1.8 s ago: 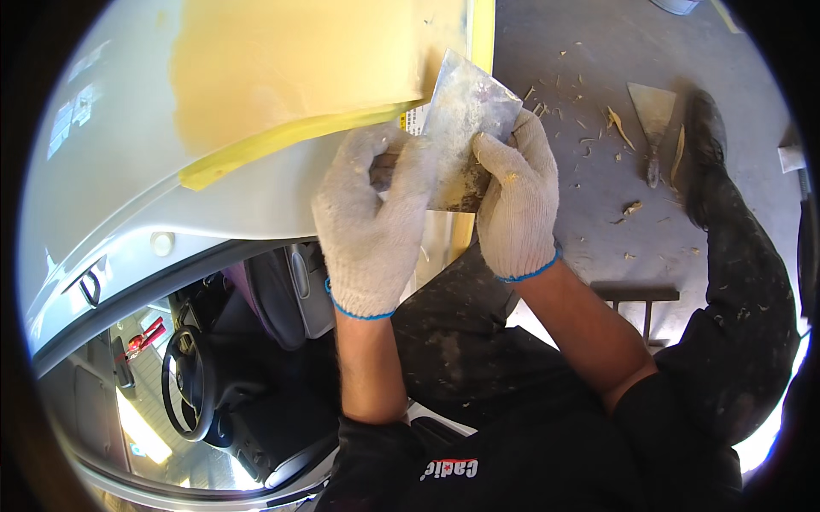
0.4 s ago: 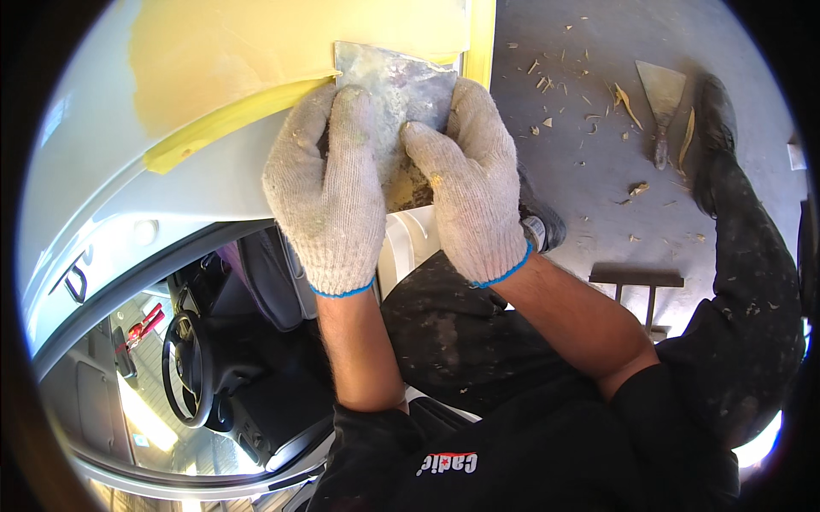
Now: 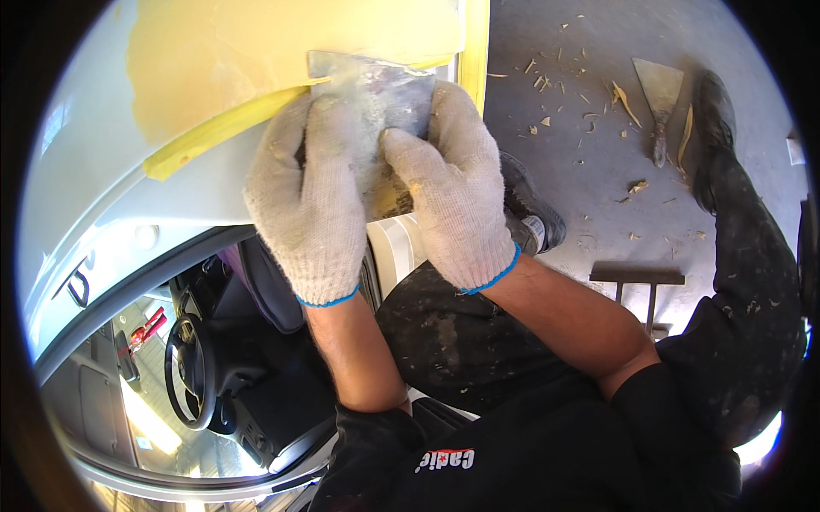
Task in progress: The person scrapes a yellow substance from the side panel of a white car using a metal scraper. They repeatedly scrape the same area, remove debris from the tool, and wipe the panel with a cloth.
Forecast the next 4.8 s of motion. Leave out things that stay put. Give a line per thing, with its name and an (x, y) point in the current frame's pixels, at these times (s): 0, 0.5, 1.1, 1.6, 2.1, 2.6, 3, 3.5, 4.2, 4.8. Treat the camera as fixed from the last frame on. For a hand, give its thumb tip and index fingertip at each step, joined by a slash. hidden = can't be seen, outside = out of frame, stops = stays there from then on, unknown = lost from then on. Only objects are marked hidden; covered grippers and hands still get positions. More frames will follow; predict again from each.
rectangular metal scraper blade: (372, 128) (431, 122) (414, 122) (401, 125) (386, 126) (374, 132) (363, 135) (340, 141) (440, 121) (430, 124)
left hand: (329, 106)/(328, 95) (398, 96)/(395, 87) (376, 93)/(373, 83) (362, 96)/(361, 85) (350, 100)/(349, 95) (333, 105)/(329, 97) (325, 112)/(320, 101) (292, 121)/(297, 112) (405, 94)/(396, 77) (395, 92)/(392, 82)
right hand: (394, 138)/(391, 106) (450, 133)/(448, 100) (435, 136)/(434, 101) (421, 137)/(418, 103) (413, 135)/(412, 123) (399, 139)/(394, 120) (389, 142)/(382, 109) (367, 150)/(358, 116) (468, 125)/(458, 95) (458, 127)/(452, 101)

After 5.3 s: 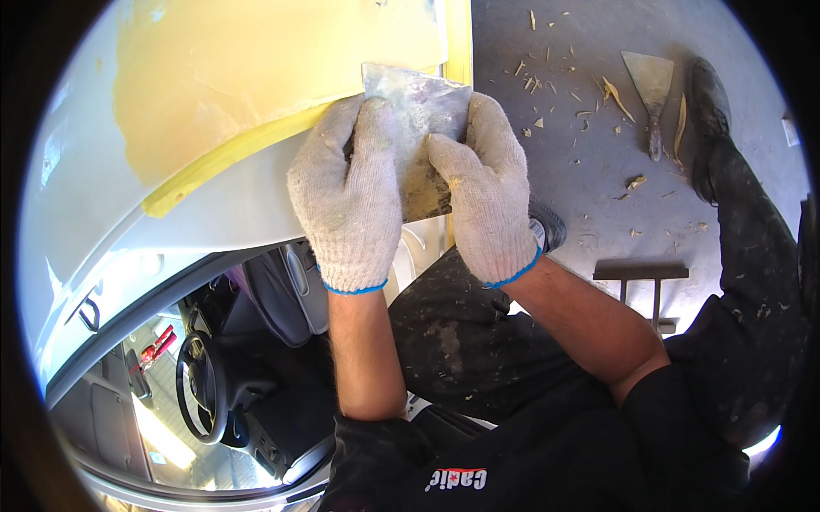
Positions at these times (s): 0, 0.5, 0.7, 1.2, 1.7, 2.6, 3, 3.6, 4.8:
rectangular metal scraper blade: (414, 141) (395, 145) (406, 145) (414, 143) (408, 144) (406, 144) (402, 146) (393, 148) (375, 155)
left hand: (375, 107)/(374, 99) (354, 115)/(355, 109) (363, 110)/(366, 103) (377, 110)/(372, 100) (370, 112)/(365, 102) (370, 115)/(364, 104) (365, 117)/(360, 107) (352, 121)/(348, 110) (330, 128)/(331, 121)
right hand: (439, 143)/(439, 131) (424, 151)/(415, 116) (433, 151)/(429, 113) (437, 147)/(440, 133) (434, 146)/(437, 142) (430, 144)/(419, 112) (423, 149)/(415, 119) (416, 150)/(408, 122) (399, 159)/(394, 129)

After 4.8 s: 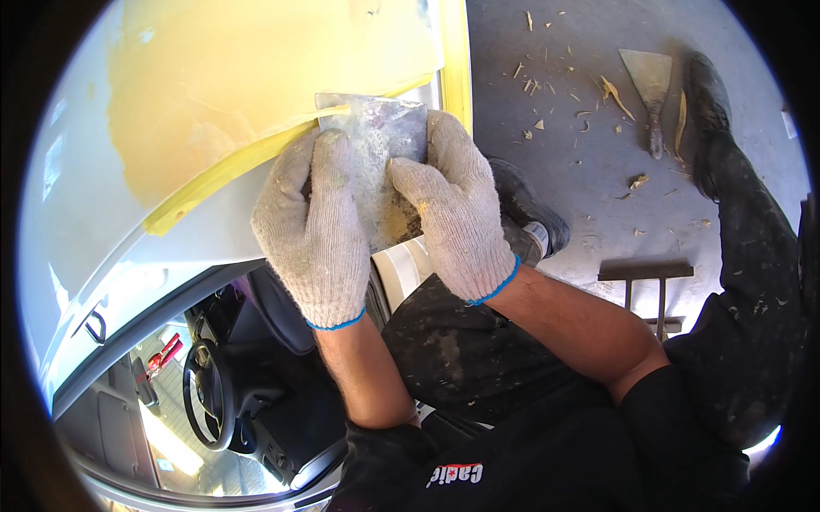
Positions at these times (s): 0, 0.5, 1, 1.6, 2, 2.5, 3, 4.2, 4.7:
rectangular metal scraper blade: (373, 165) (386, 164) (387, 163) (386, 162) (382, 163) (372, 166) (352, 173) (460, 119) (446, 120)
left hand: (327, 140)/(328, 132) (342, 133)/(342, 125) (342, 133)/(344, 122) (340, 132)/(338, 120) (336, 132)/(336, 122) (323, 137)/(324, 127) (294, 155)/(301, 141) (450, 109)/(441, 93) (422, 106)/(408, 89)
right hand: (396, 168)/(391, 138) (408, 165)/(404, 144) (413, 167)/(405, 131) (414, 168)/(407, 128) (409, 171)/(405, 130) (399, 172)/(395, 144) (385, 172)/(370, 137) (473, 115)/(450, 92) (472, 112)/(451, 83)

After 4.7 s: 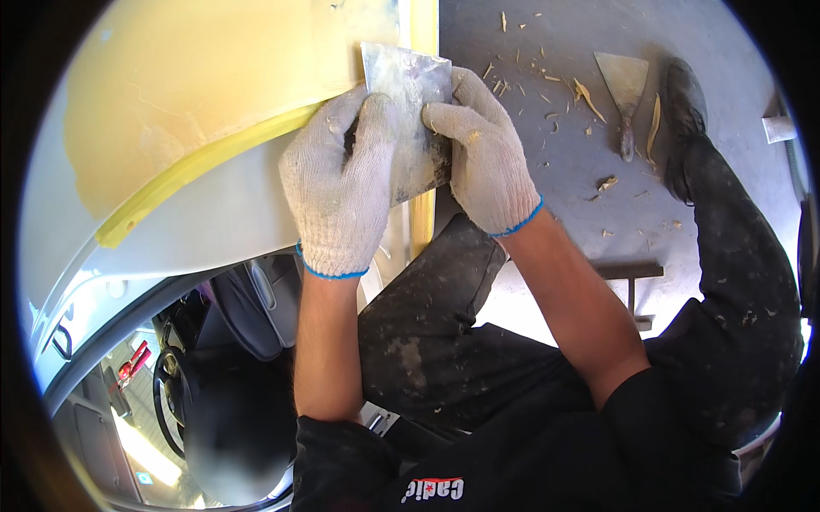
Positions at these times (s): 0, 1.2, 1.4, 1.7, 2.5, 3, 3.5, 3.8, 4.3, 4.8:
rectangular metal scraper blade: (407, 120) (423, 109) (419, 112) (416, 97) (425, 105) (412, 110) (413, 104) (412, 105) (406, 107) (403, 111)
left hand: (381, 105)/(369, 87) (410, 94)/(396, 82) (402, 95)/(389, 81) (404, 92)/(394, 78) (422, 96)/(408, 86) (406, 95)/(392, 88) (403, 94)/(389, 81) (404, 95)/(387, 81) (401, 96)/(380, 82) (396, 101)/(374, 87)
right hand: (435, 112)/(415, 82) (437, 101)/(427, 86) (431, 101)/(423, 87) (431, 88)/(421, 74) (443, 96)/(433, 81) (429, 101)/(416, 83) (429, 101)/(442, 79) (427, 101)/(438, 78) (420, 104)/(431, 80) (416, 108)/(428, 83)

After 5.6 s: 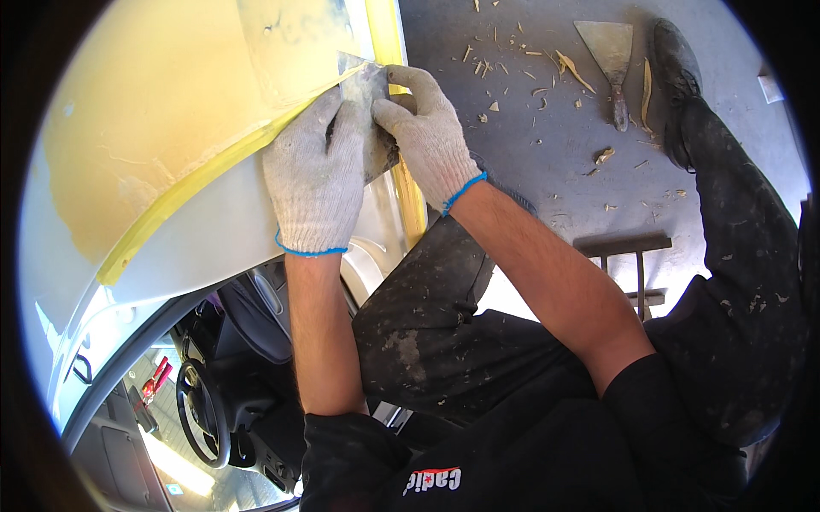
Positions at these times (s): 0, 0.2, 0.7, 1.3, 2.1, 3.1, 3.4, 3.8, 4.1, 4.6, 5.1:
rectangular metal scraper blade: (366, 114) (365, 116) (360, 122) (341, 128) (368, 108) (364, 108) (362, 110) (359, 114) (357, 115) stops
left hand: (357, 103)/(346, 97) (357, 105)/(345, 101) (351, 110)/(338, 104) (324, 128)/(313, 114) (354, 103)/(342, 94) (351, 105)/(335, 93) (345, 109)/(330, 97) (342, 113)/(325, 103) (341, 114)/(322, 104) (340, 115)/(323, 102) (338, 120)/(320, 107)
right hand: (381, 111)/(391, 80) (380, 112)/(390, 81) (377, 116)/(386, 84) (364, 118)/(373, 79) (389, 100)/(397, 68) (387, 101)/(399, 67) (386, 101)/(398, 67) (381, 104)/(392, 69) (379, 104)/(389, 68) (373, 106)/(382, 70) (371, 109)/(382, 72)

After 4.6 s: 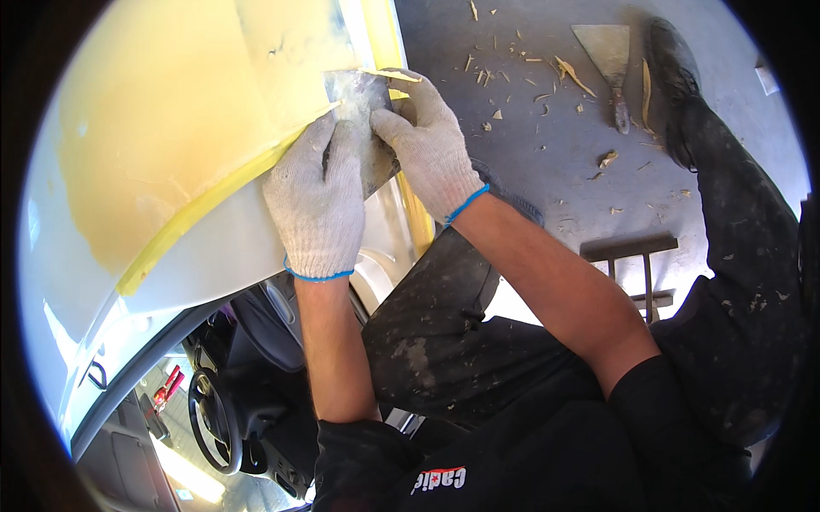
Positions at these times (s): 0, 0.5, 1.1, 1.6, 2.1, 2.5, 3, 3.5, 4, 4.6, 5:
rectangular metal scraper blade: (361, 131) (360, 135) (351, 147) (375, 131) (360, 132) (355, 135) (363, 132) (357, 134) (349, 140) (342, 147) (338, 153)
left hand: (346, 132)/(329, 119) (344, 136)/(326, 124) (335, 149)/(321, 135) (357, 127)/(348, 115) (343, 137)/(331, 123) (337, 139)/(322, 130) (345, 135)/(334, 124) (337, 136)/(323, 126) (327, 148)/(308, 136) (322, 156)/(306, 142) (317, 163)/(300, 149)
right hand: (378, 120)/(385, 84) (376, 124)/(385, 86) (370, 131)/(376, 90) (392, 119)/(395, 85) (380, 123)/(388, 81) (378, 123)/(385, 80) (388, 117)/(395, 77) (382, 123)/(388, 80) (372, 132)/(377, 88) (366, 135)/(374, 90) (362, 140)/(370, 93)

